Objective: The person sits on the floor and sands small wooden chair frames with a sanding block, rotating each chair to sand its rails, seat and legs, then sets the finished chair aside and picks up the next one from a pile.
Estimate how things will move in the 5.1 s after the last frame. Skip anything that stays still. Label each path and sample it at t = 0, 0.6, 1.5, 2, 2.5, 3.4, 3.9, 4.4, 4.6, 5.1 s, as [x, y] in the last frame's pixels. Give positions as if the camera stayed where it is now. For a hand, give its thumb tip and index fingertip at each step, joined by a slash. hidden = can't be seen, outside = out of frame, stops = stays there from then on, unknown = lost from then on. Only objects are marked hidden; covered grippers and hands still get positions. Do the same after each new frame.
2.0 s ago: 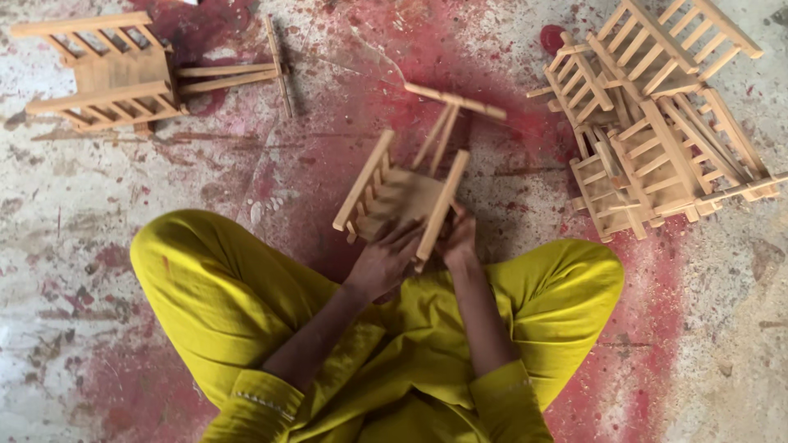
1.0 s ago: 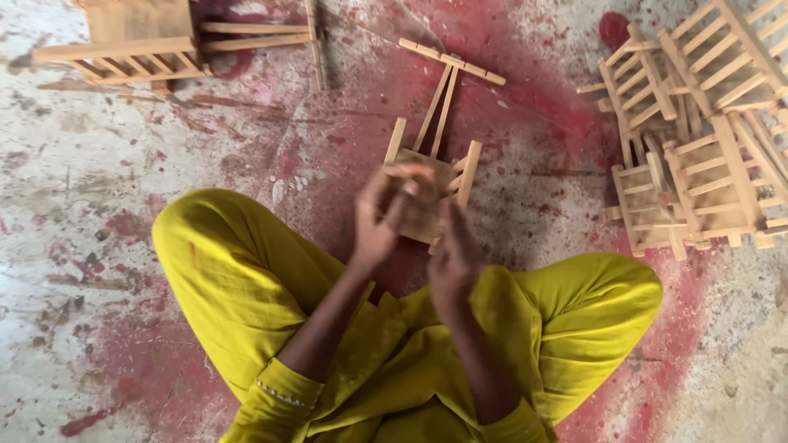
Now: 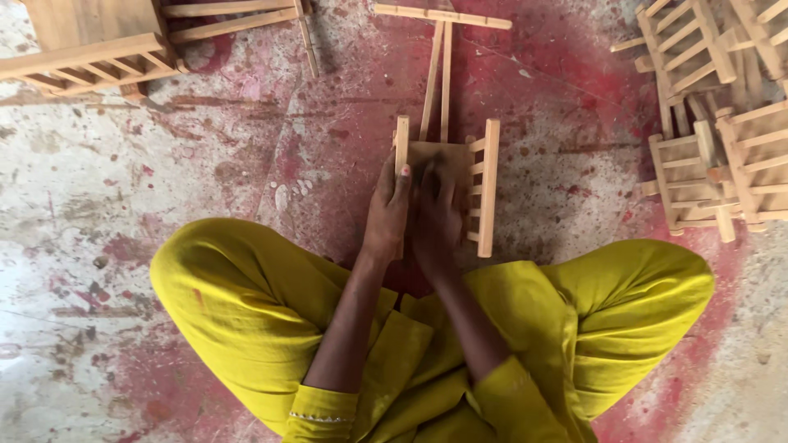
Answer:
dark sanding block: [432, 170] [427, 164] [419, 153] hidden hidden [427, 213] [496, 235] [461, 241] [445, 253] [531, 231]
left hand: [403, 168]/[400, 149] [401, 169]/[397, 149] [396, 173]/[392, 163] [399, 172]/[398, 168] [404, 165]/[380, 137] [412, 163]/[391, 141] [398, 156]/[405, 156] [374, 183]/[390, 173] [370, 168]/[388, 162] [362, 174]/[386, 166]
right hand: [415, 199]/[433, 173] [401, 175]/[431, 133] [403, 185]/[412, 146] [410, 195]/[440, 157] [405, 216]/[423, 176] [408, 232]/[417, 199] [502, 253]/[513, 223] [471, 231]/[476, 219] [456, 232]/[457, 235] [505, 224]/[527, 223]

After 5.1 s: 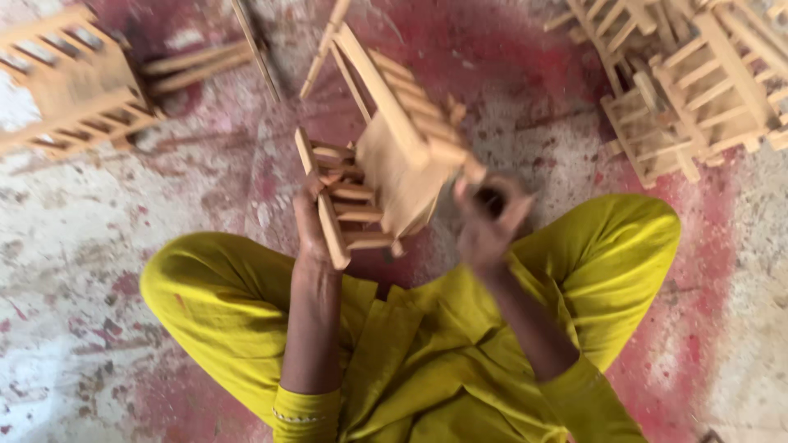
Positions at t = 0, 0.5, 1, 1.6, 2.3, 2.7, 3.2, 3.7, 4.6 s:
small wooden chair frame with T-shaped handle: [392, 166] [395, 156] [405, 176] [409, 175] [427, 180] [425, 179] [427, 184] [430, 181] [430, 187]
dark sanding block: [485, 199] [465, 240] [442, 157] [439, 169] [391, 146] [381, 164] [410, 138] [400, 179] [415, 159]
left hand: [325, 176]/[350, 168] [359, 171]/[354, 153] [382, 180]/[358, 125] [390, 176]/[368, 123] [409, 160]/[398, 123] [364, 160]/[392, 110] [399, 149]/[400, 122] [397, 156]/[392, 124] [399, 155]/[396, 125]
right hand: [461, 197]/[479, 192] [478, 240]/[463, 226] [468, 167]/[447, 155] [470, 188]/[443, 166] [412, 158]/[395, 140] [403, 168]/[393, 146] [431, 176]/[408, 159] [423, 201]/[402, 184] [430, 203]/[405, 183]

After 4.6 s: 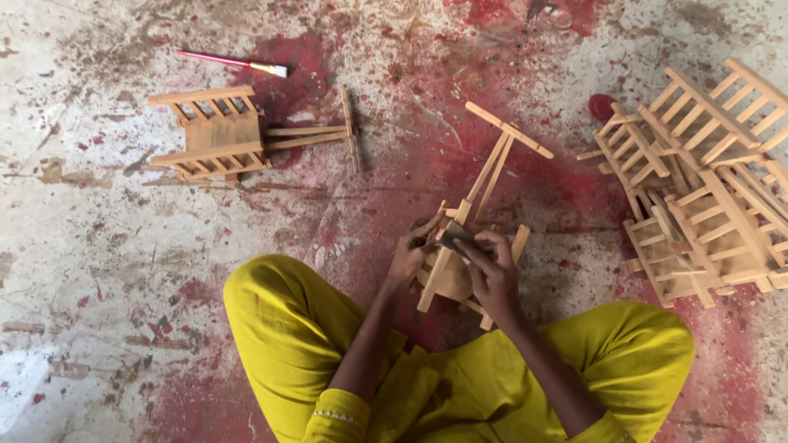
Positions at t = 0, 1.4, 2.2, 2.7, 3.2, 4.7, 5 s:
small wooden chair frame with T-shaped handle: [465, 265] [466, 248] [458, 256] [444, 261] [436, 276] stops
dark sanding block: [457, 237] [427, 289] [517, 256] [488, 287] [525, 224] [497, 203] [497, 202]
left hand: [444, 232]/[445, 207] [440, 230]/[441, 203] [431, 229]/[430, 206] [427, 254]/[422, 211] [418, 260]/[424, 231] [427, 242]/[425, 227] [425, 244]/[425, 234]
right hand: [463, 278]/[445, 255] [456, 290]/[428, 277] [517, 260]/[526, 249] [479, 276]/[484, 259] [524, 232]/[523, 218] [485, 211]/[484, 202] [483, 211]/[483, 200]

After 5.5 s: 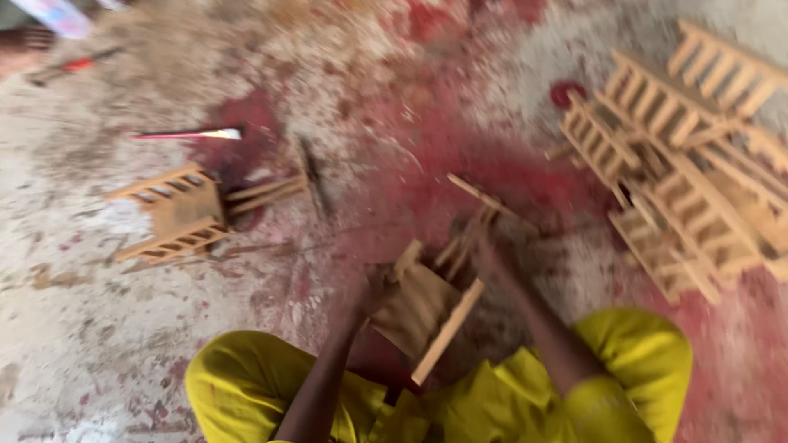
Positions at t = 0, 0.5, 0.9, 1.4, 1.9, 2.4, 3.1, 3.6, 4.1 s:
dark sanding block: [459, 232] [448, 245] [467, 222] [454, 240] [469, 223] [451, 255] [449, 266] [469, 259] [489, 253]
right hand: [470, 242]/[470, 230] [466, 233]/[465, 230] [466, 241]/[459, 229] [478, 240]/[459, 223] [478, 232]/[463, 232] [471, 247]/[453, 247] [465, 244]/[457, 252] [473, 240]/[466, 240] [511, 241]/[490, 237]

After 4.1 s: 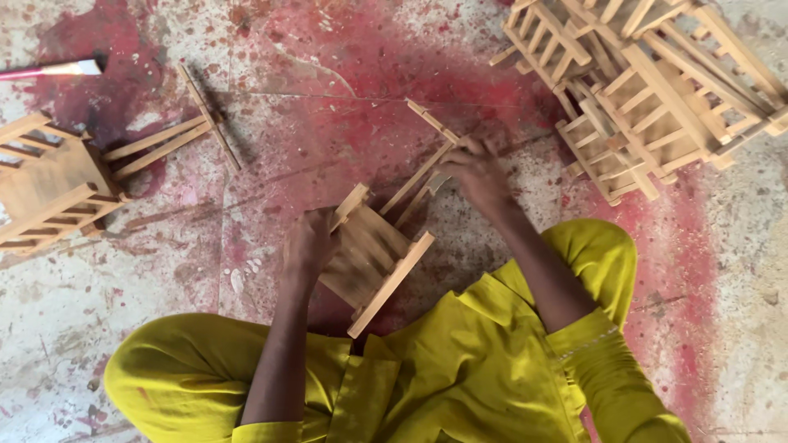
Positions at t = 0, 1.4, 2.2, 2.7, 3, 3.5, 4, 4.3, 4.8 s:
small wooden chair frame with T-shaped handle: [369, 255] [358, 248] [403, 173] [686, 85] [761, 67] [732, 69] [746, 70] stops
small wooden chair frame with T-shaped handle: [47, 182] [47, 182] [47, 182] [47, 182] [47, 182] [47, 182] [47, 182] [47, 182] [29, 193]
dark sanding block: [438, 181] [414, 179] [486, 191] outside outside outside outside [724, 182] [450, 210]
left hand: [338, 226]/[335, 213] [332, 222]/[333, 206] [384, 188]/[370, 171] [521, 244]/[529, 196] [355, 246]/[356, 225] [331, 257]/[330, 236] [339, 261]/[336, 240] [298, 208]/[290, 187] [122, 180]/[91, 155]
right hand: [460, 165]/[438, 164] [422, 171]/[416, 185] [448, 219]/[483, 180] outside outside outside outside [718, 182]/[765, 147] [440, 214]/[439, 196]

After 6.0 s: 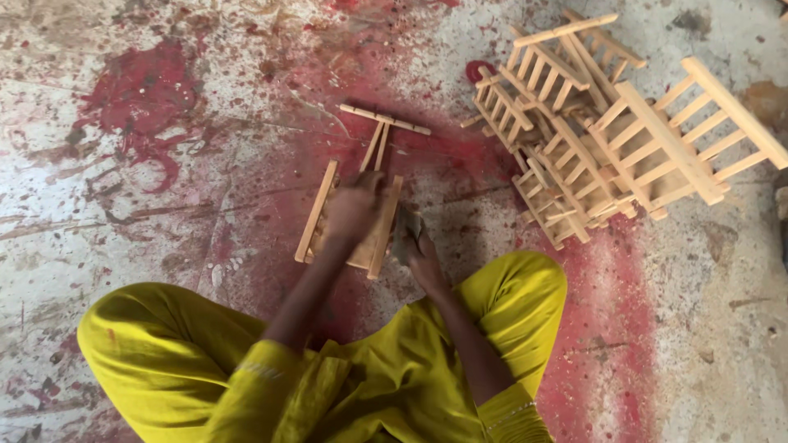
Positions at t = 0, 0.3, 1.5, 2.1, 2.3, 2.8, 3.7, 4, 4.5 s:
small wooden chair frame with T-shaped handle: [352, 221] [352, 225] [374, 224] stops
dark sanding block: [408, 231] [417, 236] [375, 201] [361, 220] [360, 195] [357, 199] hidden hidden hidden
left hand: [388, 188]/[380, 178] [303, 237]/[283, 207] [354, 238]/[320, 205] [350, 239]/[327, 208] [350, 235]/[325, 205] [347, 236]/[325, 204] [344, 224]/[326, 196] [344, 219]/[327, 190] [347, 216]/[328, 188]
right hand: [398, 222]/[395, 211] [416, 221]/[420, 201] [337, 221]/[340, 183] [349, 250]/[355, 217] [348, 232]/[359, 198] [344, 233]/[346, 199] [332, 243]/[332, 205] [336, 225]/[336, 188] [335, 244]/[331, 210]

